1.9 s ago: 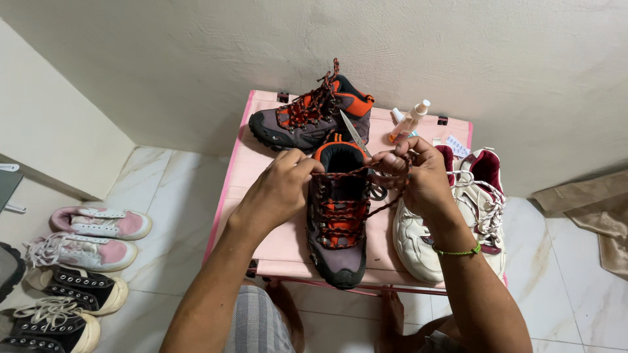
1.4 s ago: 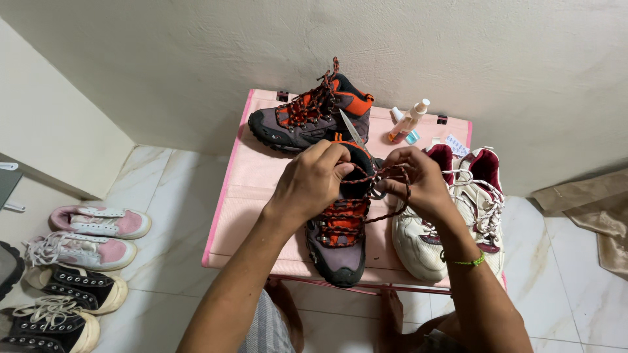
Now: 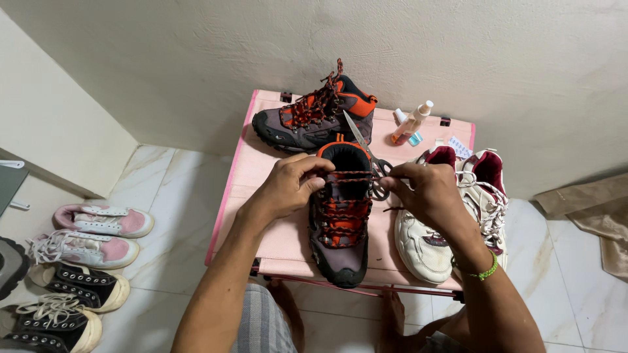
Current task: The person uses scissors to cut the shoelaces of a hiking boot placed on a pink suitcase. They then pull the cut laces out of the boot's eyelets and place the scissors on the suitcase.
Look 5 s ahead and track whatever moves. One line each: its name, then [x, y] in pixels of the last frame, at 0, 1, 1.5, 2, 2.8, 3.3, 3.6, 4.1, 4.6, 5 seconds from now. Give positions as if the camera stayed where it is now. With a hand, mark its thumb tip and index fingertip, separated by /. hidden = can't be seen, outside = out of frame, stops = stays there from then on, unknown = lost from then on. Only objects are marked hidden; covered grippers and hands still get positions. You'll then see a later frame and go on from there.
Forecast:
left hand: [325, 178]/[334, 166] [318, 172]/[328, 171] [332, 194]/[321, 171] [335, 192]/[328, 175] [368, 195]/[368, 179] [352, 168]/[354, 177] [351, 169]/[350, 179] [350, 178]/[351, 178] [346, 195]/[344, 176] [342, 186]/[336, 186]
right hand: [386, 180]/[388, 177] [362, 182]/[365, 178] [340, 182]/[339, 179] [348, 184]/[355, 186] [376, 181]/[376, 174] [367, 193]/[365, 182] [350, 210]/[363, 184] [367, 197]/[371, 175] [366, 189]/[367, 175] [368, 186]/[364, 178]

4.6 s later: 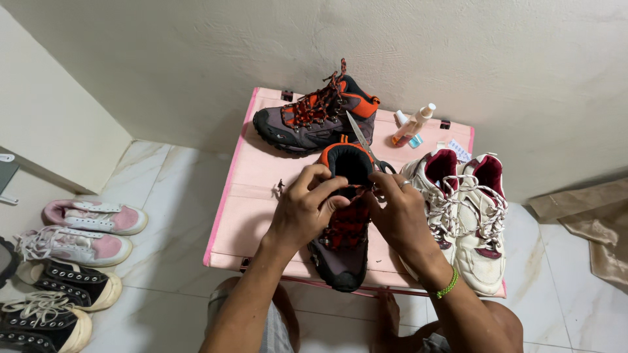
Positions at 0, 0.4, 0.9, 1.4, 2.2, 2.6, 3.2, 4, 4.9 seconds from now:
left hand: [349, 197]/[347, 178] [345, 188]/[338, 188] [352, 196]/[357, 175] [313, 159]/[314, 140] [318, 188]/[321, 191] [325, 189]/[313, 198] [324, 178]/[324, 193] [359, 182]/[356, 175] [353, 181]/[354, 189]
right hand: [368, 191]/[369, 177] [370, 188]/[366, 180] [368, 192]/[364, 183] [368, 191]/[367, 185] [373, 195]/[372, 183] [373, 196]/[376, 196] [380, 188]/[377, 200] [371, 186]/[362, 185] [358, 188]/[353, 175]

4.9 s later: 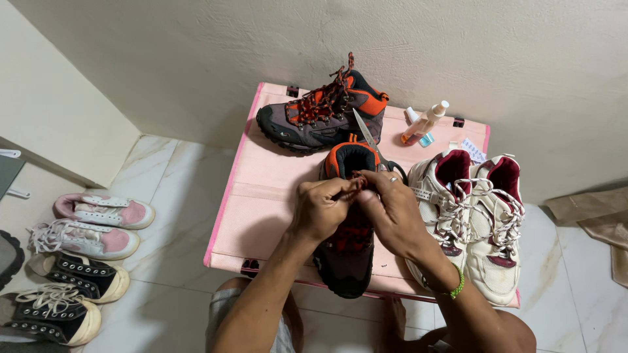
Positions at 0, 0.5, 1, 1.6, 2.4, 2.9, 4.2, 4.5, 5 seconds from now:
small clear spray bottle: [424, 124] [424, 124] [424, 124] [424, 124] [424, 124] [424, 124] [420, 124] [423, 119] [386, 138]
left hand: [358, 181]/[358, 190] [355, 185]/[350, 186] [352, 167]/[356, 174] [352, 177]/[346, 183] [327, 174]/[328, 175] [302, 170]/[313, 172] [308, 174]/[311, 172] [354, 198]/[343, 167] [344, 185]/[349, 192]
right hand: [362, 189]/[357, 175] [363, 197]/[356, 192] [362, 184]/[359, 189] [368, 185]/[376, 198] [372, 193]/[376, 191] [380, 187]/[375, 192] [426, 125]/[430, 101] [427, 109]/[430, 93] [384, 146]/[371, 105]

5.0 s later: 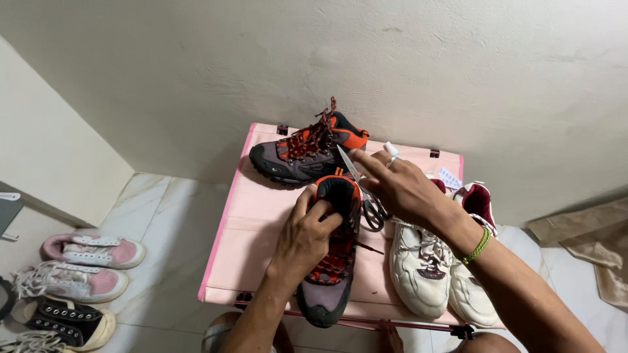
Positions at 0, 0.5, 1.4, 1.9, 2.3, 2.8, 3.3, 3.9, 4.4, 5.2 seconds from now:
grey and orange hiking boot: [330, 252] [329, 254] [328, 255] [329, 254] [327, 252] [327, 251] [329, 249] [336, 241] stops
small clear spray bottle: [367, 173] [351, 173] [346, 175] [372, 163] [390, 154] [388, 163] [393, 149] [409, 138] stops
left hand: [332, 218]/[337, 224] [323, 227]/[334, 230] [327, 228]/[336, 229] [333, 230]/[335, 225] [327, 237]/[334, 223] [327, 236]/[334, 217] [336, 243]/[340, 213] [346, 230]/[340, 217] stops
right hand: [366, 180]/[351, 145] [357, 186]/[330, 185] [358, 184]/[323, 179] [356, 175]/[325, 145] [385, 158]/[398, 133] [387, 160]/[388, 145] [389, 140]/[387, 122] [450, 158]/[445, 159] [438, 181]/[437, 170] [438, 183]/[433, 168]

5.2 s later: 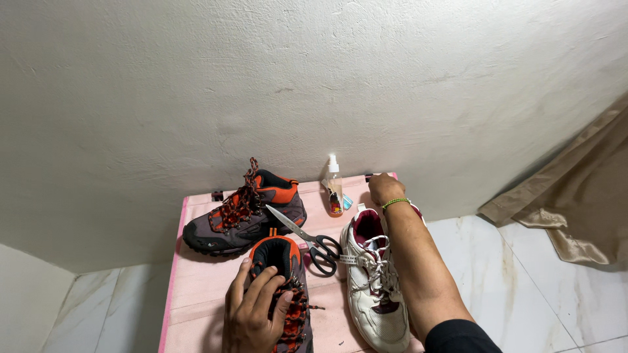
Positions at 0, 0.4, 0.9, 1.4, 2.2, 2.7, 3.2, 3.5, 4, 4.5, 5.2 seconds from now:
grey and orange hiking boot: [283, 302] [283, 304] [278, 318] [274, 322] [278, 316] [281, 308] [279, 306] [278, 311] [283, 315] [284, 315] [248, 258]
black-handled scissors: [308, 239] [308, 239] [308, 239] [308, 239] [316, 195] [405, 173] [351, 189] [358, 202] stops
left hand: [288, 291]/[283, 278] [288, 290]/[283, 278] [284, 290]/[274, 274] [282, 291]/[271, 277] [282, 293]/[272, 275] [282, 291]/[274, 275] [282, 291]/[274, 274] [281, 290]/[275, 272] [273, 276]/[277, 257] [311, 337]/[256, 262] [247, 286]/[240, 248]
right hand: [382, 204]/[375, 190] [374, 176]/[373, 176] [273, 232]/[273, 223] [272, 248]/[274, 246] [307, 194]/[307, 193] [389, 167]/[387, 170] [353, 188]/[356, 184] [341, 175]/[338, 167] [293, 292]/[283, 265] [300, 289]/[292, 270] [268, 259]/[285, 236]

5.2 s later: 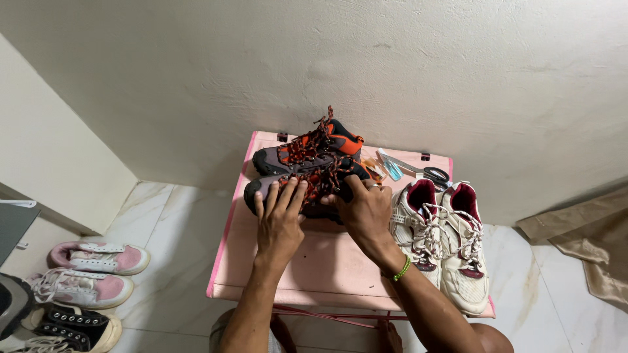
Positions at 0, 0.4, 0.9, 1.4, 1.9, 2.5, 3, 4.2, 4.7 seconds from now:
grey and orange hiking boot: [309, 193] [313, 200] [308, 197] [299, 193] stops
left hand: [302, 218]/[305, 182] [301, 226]/[306, 197] [289, 224]/[299, 194] [287, 215]/[296, 185] [292, 216]/[294, 183] [289, 197]/[291, 177] [301, 176]/[298, 169] [302, 149]/[302, 157] [308, 148]/[307, 151]
right hand: [326, 199]/[346, 183] [324, 211]/[347, 197] [320, 209]/[338, 194] [308, 201]/[327, 188] [314, 208]/[328, 176] [301, 202]/[312, 203] [307, 195]/[315, 202] [306, 204]/[312, 207] [306, 201]/[318, 207]

